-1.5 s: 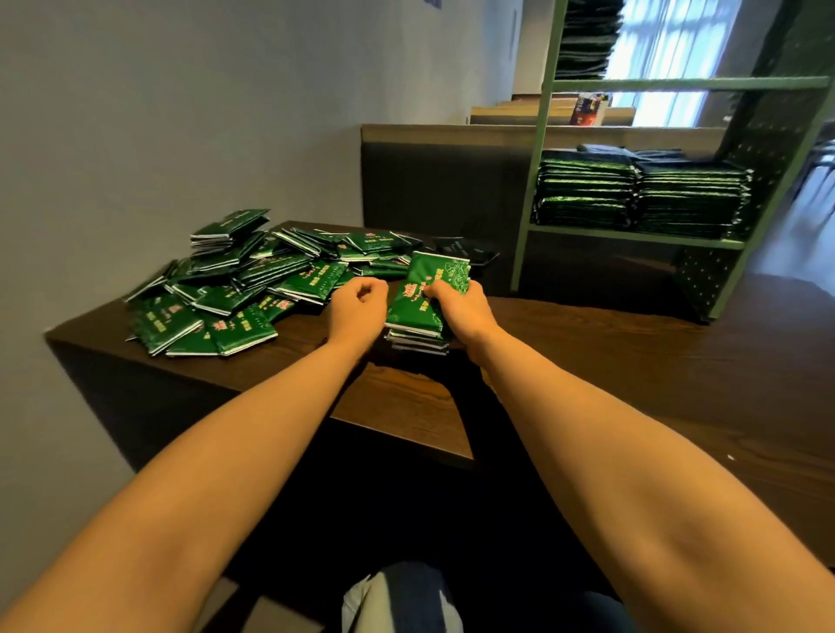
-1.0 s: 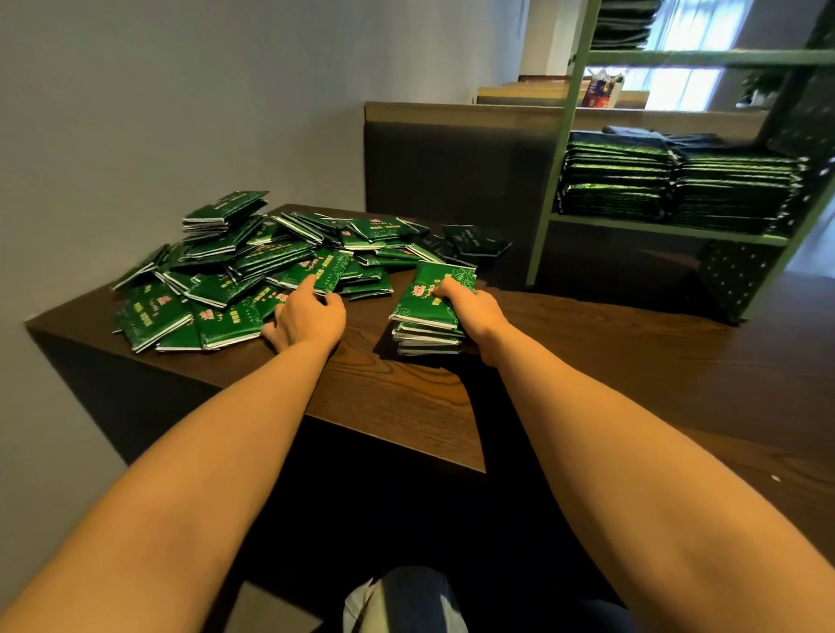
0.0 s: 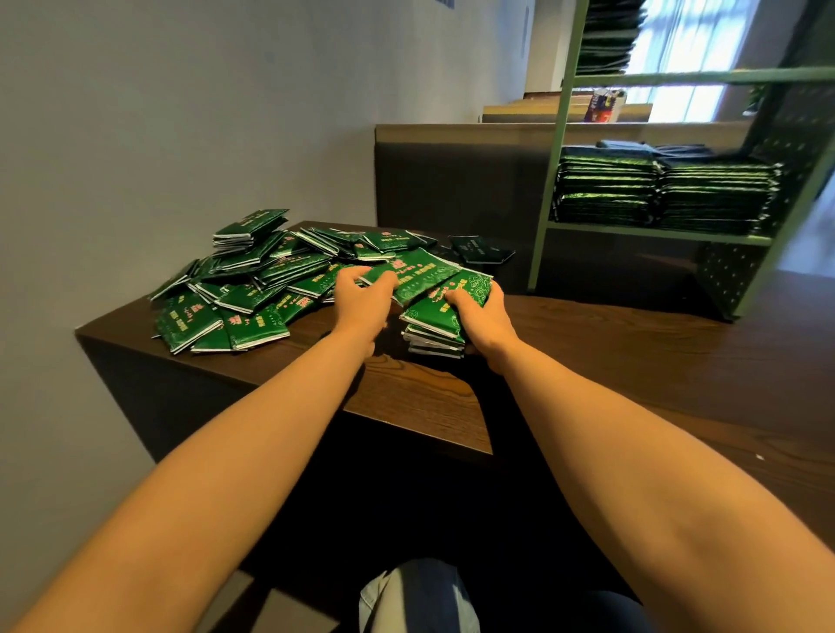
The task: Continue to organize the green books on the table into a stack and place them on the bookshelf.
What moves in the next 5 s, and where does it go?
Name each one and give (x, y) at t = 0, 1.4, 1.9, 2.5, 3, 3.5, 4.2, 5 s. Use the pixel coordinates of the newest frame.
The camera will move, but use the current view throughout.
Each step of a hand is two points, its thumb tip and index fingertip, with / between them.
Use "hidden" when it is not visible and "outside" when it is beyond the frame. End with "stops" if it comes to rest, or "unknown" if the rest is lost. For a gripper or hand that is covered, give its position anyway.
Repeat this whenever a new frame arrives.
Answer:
stack of green books: (444, 313) (455, 305) (454, 304) (466, 308) (465, 318) (452, 301) (456, 302) (463, 303)
green book: hidden (367, 277) (372, 281) (421, 264) (457, 283) hidden hidden hidden
green book: hidden hidden hidden hidden hidden (368, 277) (378, 285) (381, 293)
left hand: (391, 278)/(374, 267) (364, 286)/(345, 275) (357, 280)/(358, 294) (401, 280)/(392, 237) (442, 311)/(463, 298) (397, 299)/(393, 285) (398, 303)/(380, 297) (401, 284)/(399, 275)
right hand: (447, 288)/(477, 281) (448, 275)/(462, 296) (456, 283)/(475, 296) (467, 283)/(499, 292) (454, 253)/(468, 281) (452, 271)/(474, 283) (456, 276)/(448, 288) (461, 269)/(473, 287)

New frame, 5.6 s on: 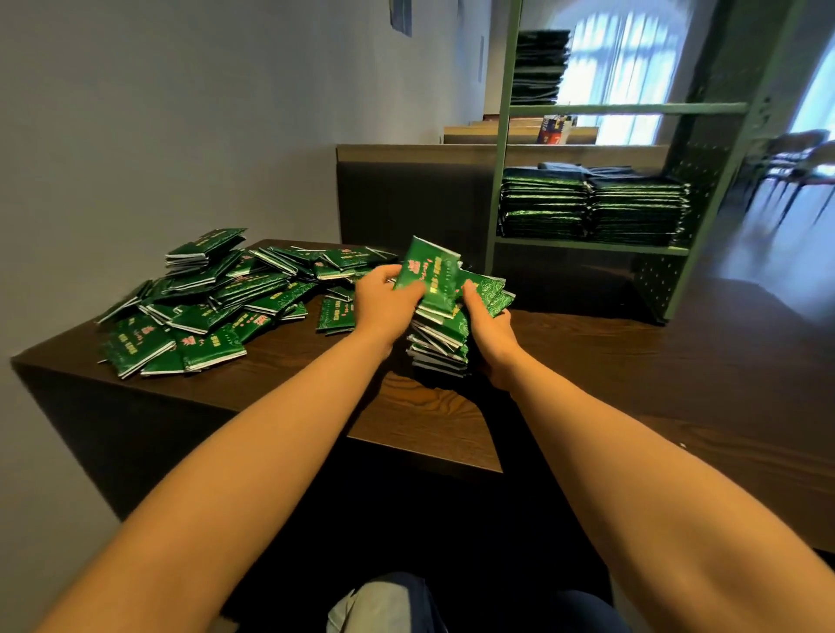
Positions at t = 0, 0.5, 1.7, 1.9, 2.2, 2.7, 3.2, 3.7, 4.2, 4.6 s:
stack of green books: (450, 326) (456, 322) (503, 327) (501, 325) (497, 324) (514, 322) (508, 356) (509, 353) (510, 326) (497, 304)
green book: (431, 275) (458, 295) hidden hidden hidden hidden hidden hidden hidden hidden
left hand: (423, 287)/(412, 272) (437, 318)/(438, 300) (495, 321)/(491, 290) (492, 328)/(485, 294) (488, 308)/(492, 303) (492, 298)/(461, 235) (496, 377)/(499, 327) (499, 384)/(498, 321) (491, 324)/(473, 243) (488, 288)/(503, 301)
right hand: (461, 275)/(490, 304) (448, 305)/(468, 310) (511, 354)/(508, 298) (503, 359)/(505, 306) (490, 340)/(496, 303) (513, 324)/(522, 297) (510, 376)/(514, 327) (513, 381)/(516, 329) (505, 340)/(522, 322) (487, 320)/(482, 321)

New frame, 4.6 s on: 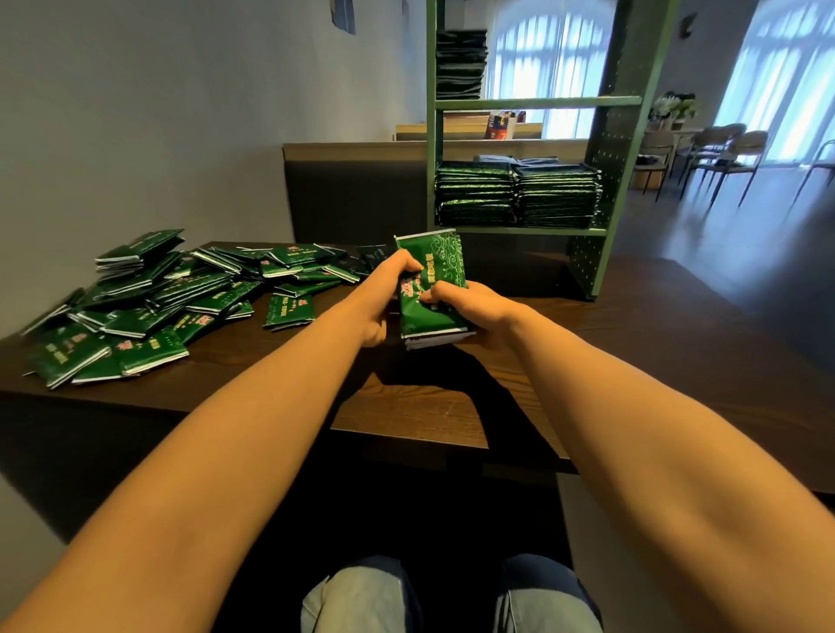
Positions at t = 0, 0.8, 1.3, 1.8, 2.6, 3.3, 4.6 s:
stack of green books: (433, 287) (452, 151) (534, 39) (535, 46) (508, 77) (509, 75) (511, 81)
left hand: (422, 272)/(437, 284) (447, 121)/(464, 136) outside/(513, 51) (515, 41)/(498, 13) (465, 57)/(473, 33) (497, 88)/(491, 37) (458, 119)/(455, 133)
right hand: (424, 303)/(422, 305) (449, 136)/(436, 161) (540, 9)/(516, 55) (543, 23)/(543, 63) (510, 37)/(516, 81) (514, 24)/(507, 59) (508, 130)/(510, 130)

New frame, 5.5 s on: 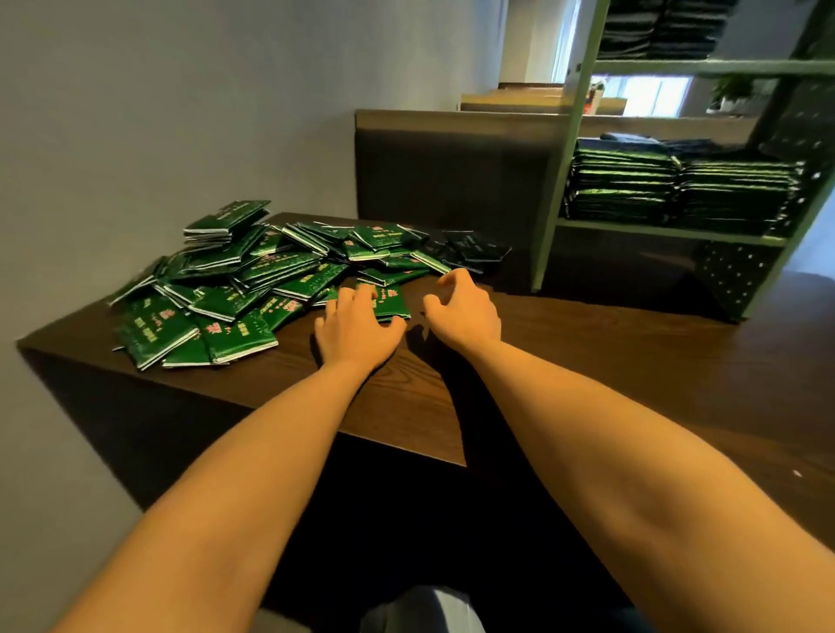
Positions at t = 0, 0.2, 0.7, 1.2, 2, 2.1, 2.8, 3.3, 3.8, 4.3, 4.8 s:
green book: (386, 304) (381, 300) (404, 303) (407, 296) (427, 289) (419, 293) (401, 314) hidden hidden hidden hidden
green book: (278, 309) (278, 309) (278, 309) (278, 309) (273, 314) (317, 323) (342, 330) hidden hidden hidden hidden
stack of green books: hidden hidden hidden hidden hidden hidden hidden (342, 315) (345, 325) (352, 323) (356, 328)
green book: (239, 337) (239, 337) (239, 337) (239, 337) (239, 337) (239, 337) (239, 337) (239, 337) (228, 338) (267, 332) (299, 329)
left hand: (400, 316)/(376, 297) (399, 320)/(371, 298) (406, 331)/(403, 318) (389, 328)/(391, 308) (317, 329)/(313, 311) (312, 330)/(312, 306) (318, 325)/(317, 306) (286, 312)/(286, 298) (255, 344)/(220, 337) (268, 344)/(268, 353) (301, 336)/(291, 325)
right hand: (429, 295)/(440, 282) (424, 299)/(436, 286) (415, 310)/(423, 307) (401, 300)/(408, 299) (407, 288)/(409, 296) (411, 277)/(412, 296) (397, 321)/(407, 300) (341, 314)/(362, 288) (343, 319)/(361, 293) (349, 321)/(366, 303) (353, 331)/(353, 323)

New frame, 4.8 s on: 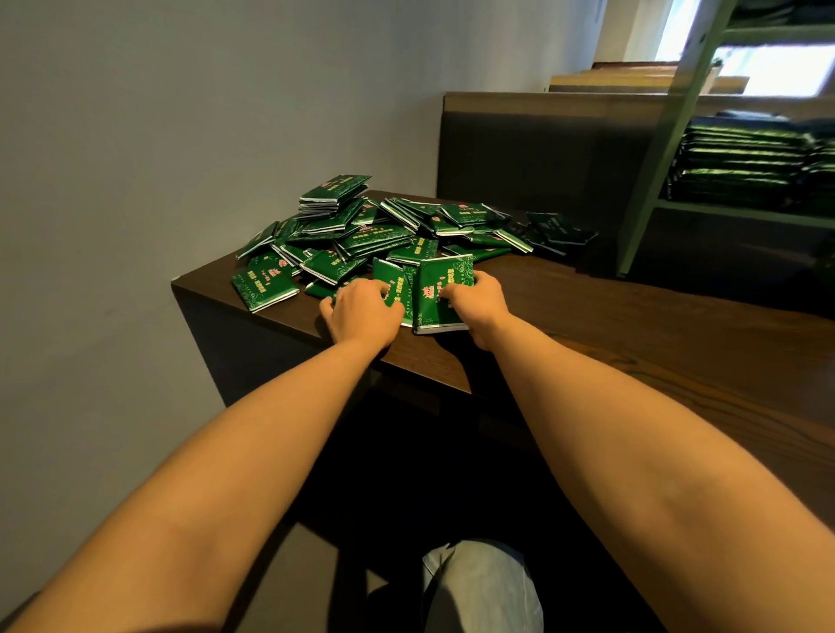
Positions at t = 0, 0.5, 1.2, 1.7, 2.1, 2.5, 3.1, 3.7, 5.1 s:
stack of green books: (444, 294) (434, 280) (368, 289) (372, 291) (378, 295) (444, 298) (515, 287) (522, 288) (533, 289)
green book: (394, 290) (399, 262) hidden hidden hidden hidden hidden hidden hidden
green book: (266, 282) (266, 282) (261, 270) (268, 287) (281, 263) (425, 265) hidden hidden hidden
green book: hidden hidden (441, 279) (441, 279) (441, 279) (441, 279) (441, 279) (466, 292) hidden
left hand: (394, 296)/(385, 287) (394, 268)/(395, 253) (296, 285)/(280, 268) (271, 296)/(225, 303) (289, 275)/(269, 262) (441, 276)/(438, 256) (483, 266)/(482, 253) (445, 286)/(449, 297) (488, 262)/(492, 262)
right hand: (440, 297)/(442, 289) (431, 277)/(438, 275) (366, 281)/(390, 262) (372, 281)/(402, 264) (374, 281)/(405, 258) (452, 276)/(442, 270) (515, 287)/(511, 267) (527, 289)/(523, 284) (535, 279)/(526, 276)

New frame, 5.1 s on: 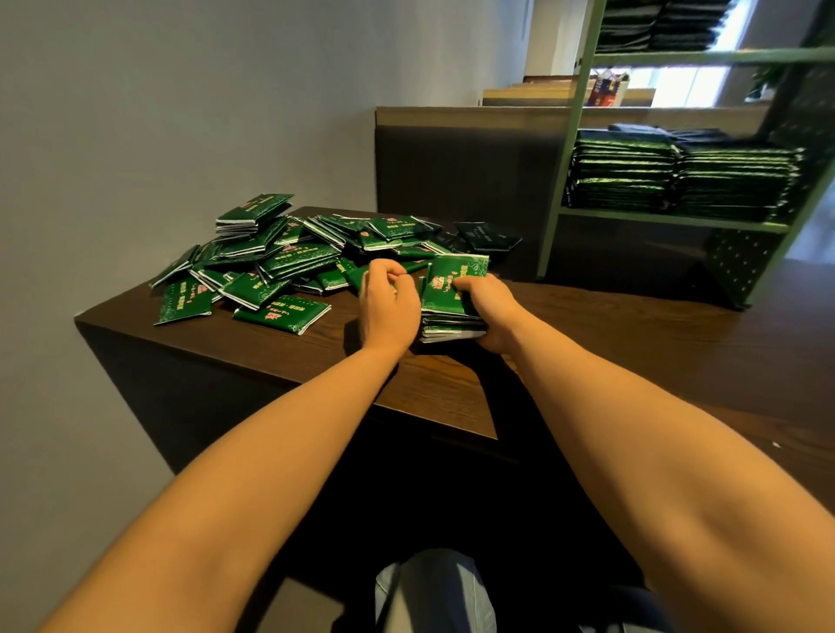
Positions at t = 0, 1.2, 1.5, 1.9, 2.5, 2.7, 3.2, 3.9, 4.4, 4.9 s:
stack of green books: (453, 298) (463, 289) (440, 273) (418, 293) (425, 295) (422, 299) (419, 299) (432, 294) (460, 273) (460, 274)
green book: (355, 274) (393, 287) (404, 262) hidden hidden hidden hidden hidden hidden hidden
green book: (284, 313) (284, 313) (284, 313) (284, 313) (344, 308) (340, 311) (347, 284) hidden hidden hidden
left hand: (402, 275)/(407, 275) (383, 295)/(366, 271) (390, 281)/(389, 262) (356, 297)/(351, 273) (345, 311)/(331, 310) (351, 317)/(311, 304) (316, 283)/(320, 270) (381, 268)/(386, 256) (414, 276)/(393, 257) (419, 284)/(405, 267)
right hand: (454, 288)/(446, 285) (454, 277)/(452, 285) (434, 262)/(425, 269) (414, 281)/(413, 280) (421, 284)/(421, 284) (417, 287)/(423, 286) (421, 284)/(462, 254) (436, 275)/(449, 267) (461, 255)/(473, 253) (462, 257)/(472, 254)

